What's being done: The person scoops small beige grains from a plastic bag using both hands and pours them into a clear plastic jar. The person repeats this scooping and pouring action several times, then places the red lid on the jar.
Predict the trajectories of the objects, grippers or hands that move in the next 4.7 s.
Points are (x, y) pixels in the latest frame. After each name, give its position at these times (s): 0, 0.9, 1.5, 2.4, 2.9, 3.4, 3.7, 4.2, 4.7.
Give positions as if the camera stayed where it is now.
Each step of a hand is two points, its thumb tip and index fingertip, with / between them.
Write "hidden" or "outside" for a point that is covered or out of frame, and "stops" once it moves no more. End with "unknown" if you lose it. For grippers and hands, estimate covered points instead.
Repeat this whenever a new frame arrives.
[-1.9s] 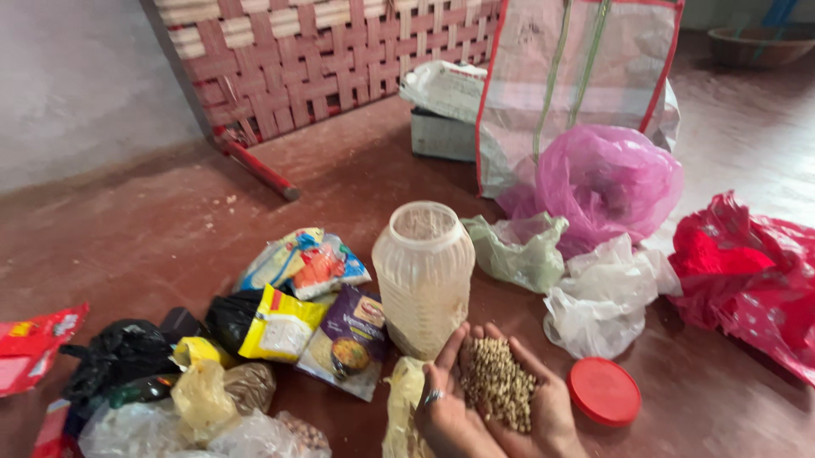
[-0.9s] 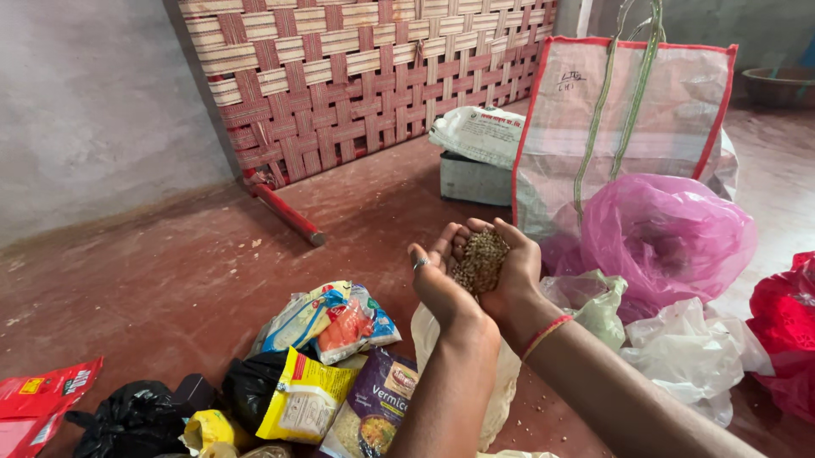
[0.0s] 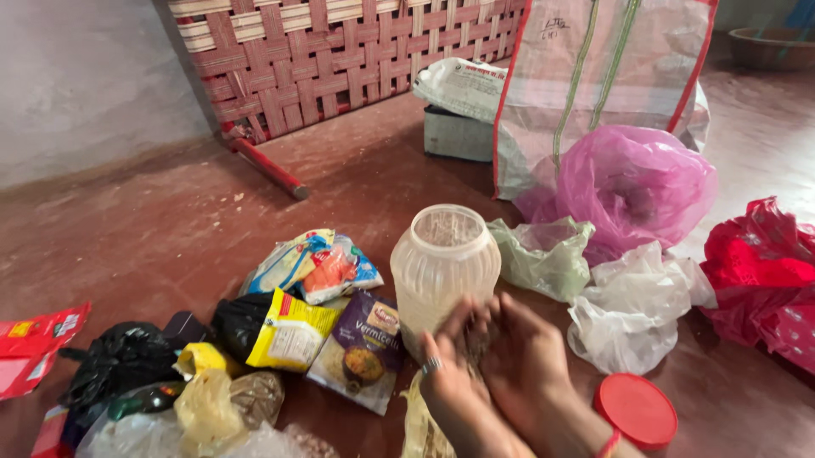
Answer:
yellow plastic bag of grains: (423, 426) outside outside outside outside outside outside outside (515, 455)
left hand: (420, 333)/(470, 304) (459, 436)/(449, 394) (450, 426)/(446, 409) (449, 431)/(447, 415) (463, 426)/(452, 408) (485, 432)/(480, 414) (475, 419)/(463, 411) (450, 429)/(454, 398) (463, 417)/(475, 399)
right hand: (510, 303)/(499, 307) (503, 432)/(494, 401) (512, 419)/(505, 409) (508, 455)/(502, 373) (501, 419)/(496, 391) (528, 392)/(520, 377) (498, 425)/(524, 394) (504, 401)/(504, 403) (501, 415)/(505, 417)

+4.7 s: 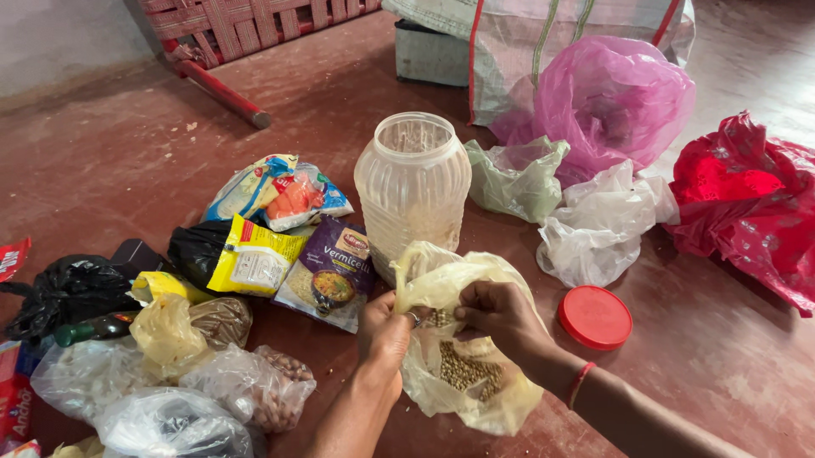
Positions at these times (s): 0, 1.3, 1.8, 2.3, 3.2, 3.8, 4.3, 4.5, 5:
yellow plastic bag of grains: (467, 341) (450, 321) (432, 312) (436, 321) (449, 312) (440, 313) (436, 313) (434, 312) (433, 324)
left hand: (420, 312)/(431, 296) (431, 307)/(420, 295) (395, 293)/(402, 281) (433, 323)/(421, 315) (437, 332)/(421, 311) (437, 325)/(422, 306) (433, 340)/(417, 307) (428, 317)/(412, 299) (408, 316)/(376, 264)
right hand: (456, 309)/(460, 312) (455, 297)/(454, 295) (436, 304)/(435, 298) (448, 303)/(443, 299) (456, 300)/(442, 291) (453, 313)/(434, 294) (448, 299)/(435, 289) (441, 318)/(425, 298) (487, 291)/(501, 275)

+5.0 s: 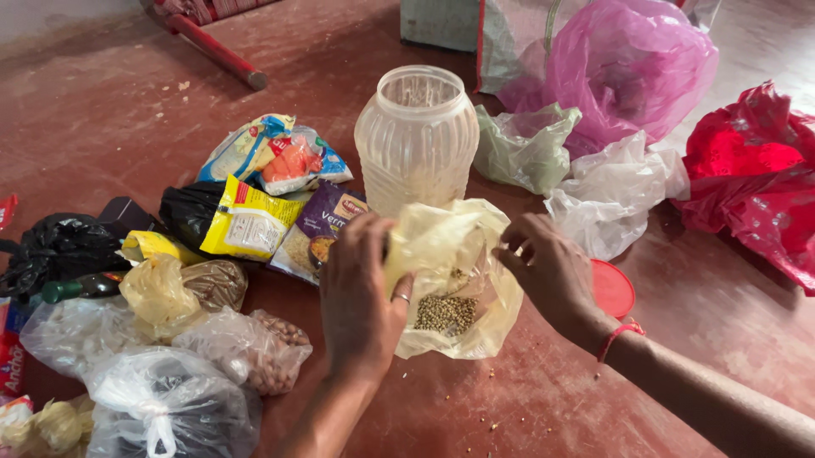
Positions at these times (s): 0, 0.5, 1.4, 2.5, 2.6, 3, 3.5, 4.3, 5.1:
yellow plastic bag of grains: (448, 280) (459, 282) (452, 306) (379, 287) (350, 261) stops
left hand: (416, 281)/(385, 225) (416, 283)/(397, 236) (439, 287)/(442, 274) (378, 308)/(274, 256) (398, 325)/(327, 254) (435, 392)/(442, 355) (421, 396)/(411, 344) (454, 362)/(404, 310) (452, 359)/(425, 311)
right hand: (496, 260)/(510, 244) (500, 284)/(496, 270) (480, 297)/(480, 281) (504, 379)/(504, 369) (499, 400)/(500, 388) outside/(470, 437) (460, 448)/(427, 386) (461, 393)/(501, 318) (462, 365)/(446, 302)

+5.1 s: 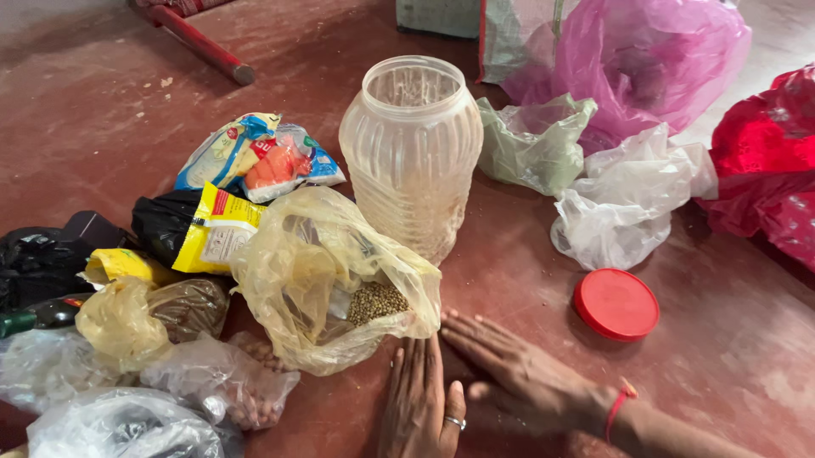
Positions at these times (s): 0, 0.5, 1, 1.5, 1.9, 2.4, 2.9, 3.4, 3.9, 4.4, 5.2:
yellow plastic bag of grains: (334, 282) (334, 282) (334, 282) (334, 282) (332, 306) (368, 322) (373, 319) (379, 333) (403, 369) (403, 294) outside
left hand: (456, 383)/(426, 328) (463, 399)/(428, 342) (446, 388)/(423, 336) (395, 352)/(357, 287) (406, 390)/(415, 332) (430, 400)/(447, 351) (391, 382)/(408, 343) (380, 354)/(276, 303) (383, 353)/(386, 343) (378, 265)/(394, 240) outside
right hand: (466, 396)/(449, 321) outside/(542, 370) (462, 404)/(445, 349) (492, 388)/(485, 376) (390, 274)/(381, 261) (498, 380)/(495, 370) (495, 378)/(489, 367) (448, 316)/(471, 273) (448, 370)/(440, 359) (415, 315)/(427, 290) outside

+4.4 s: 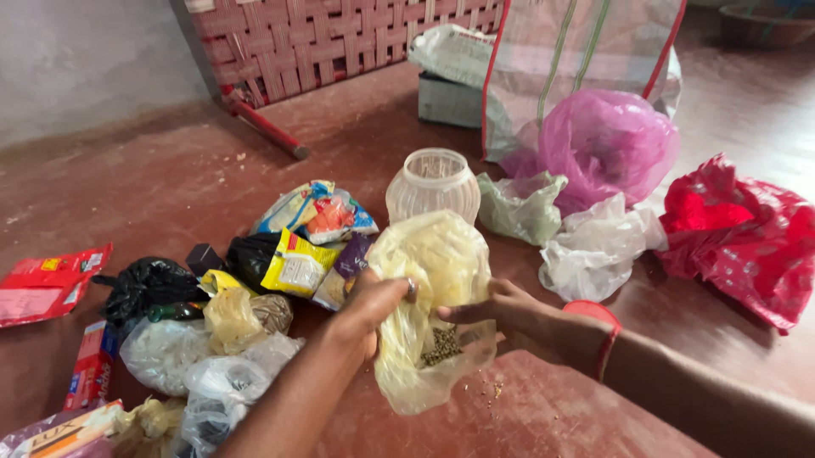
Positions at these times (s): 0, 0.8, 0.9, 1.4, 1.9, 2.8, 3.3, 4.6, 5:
yellow plastic bag of grains: (430, 305) (438, 78) (451, 55) (446, 78) (451, 88) (456, 96) (461, 99) (468, 105) (476, 105)
left hand: (413, 286)/(423, 272) (446, 41)/(429, 59) (451, 43)/(420, 64) (411, 141)/(414, 135) (402, 147)/(403, 129) (403, 152)/(405, 132) (404, 141)/(411, 114) (416, 135)/(408, 125) (411, 135)/(417, 134)
right hand: (441, 311)/(447, 305) (437, 78)/(432, 87) (446, 54)/(440, 63) (442, 123)/(447, 122) (440, 157)/(448, 127) (450, 117)/(447, 117) (455, 133)/(447, 124) (458, 116)/(446, 119) (459, 117)/(447, 117)

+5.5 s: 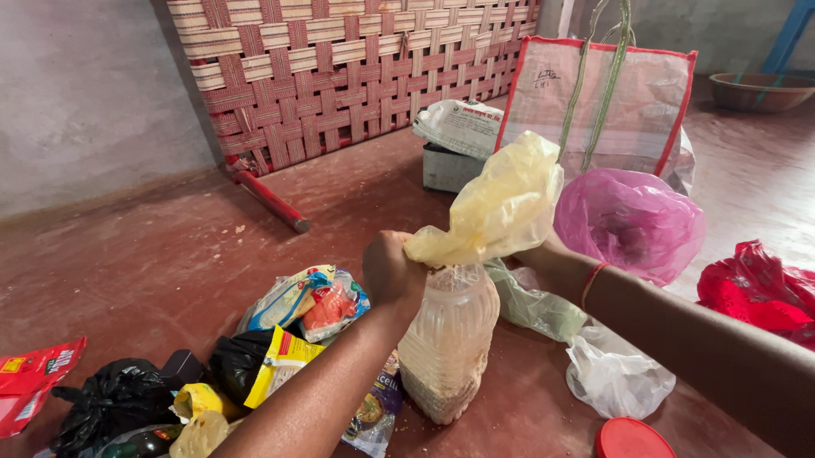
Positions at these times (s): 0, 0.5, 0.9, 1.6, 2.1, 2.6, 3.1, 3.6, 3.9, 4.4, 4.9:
yellow plastic bag of grains: (497, 207) (492, 202) (507, 208) (506, 224) (495, 214) (455, 232) (470, 237) (460, 236) (458, 252) (458, 225) (454, 221)
left hand: (428, 248)/(425, 249) (421, 251)/(413, 244) (393, 244)/(410, 256) (419, 257)/(418, 257) (422, 253)/(418, 254) (418, 258)/(424, 252) (421, 260)/(414, 261) (395, 245)/(390, 244) (430, 260)/(416, 257) (424, 234)/(422, 240) (435, 267)/(428, 257)
right hand: (487, 234)/(489, 234) (486, 216)/(468, 221) (497, 220)/(478, 221) (505, 232)/(488, 232) (493, 222)/(476, 220) (461, 242)/(459, 237) (473, 230)/(464, 236) (483, 193)/(457, 220) (471, 246)/(477, 243) (478, 220)/(481, 224) (484, 219)/(482, 217)

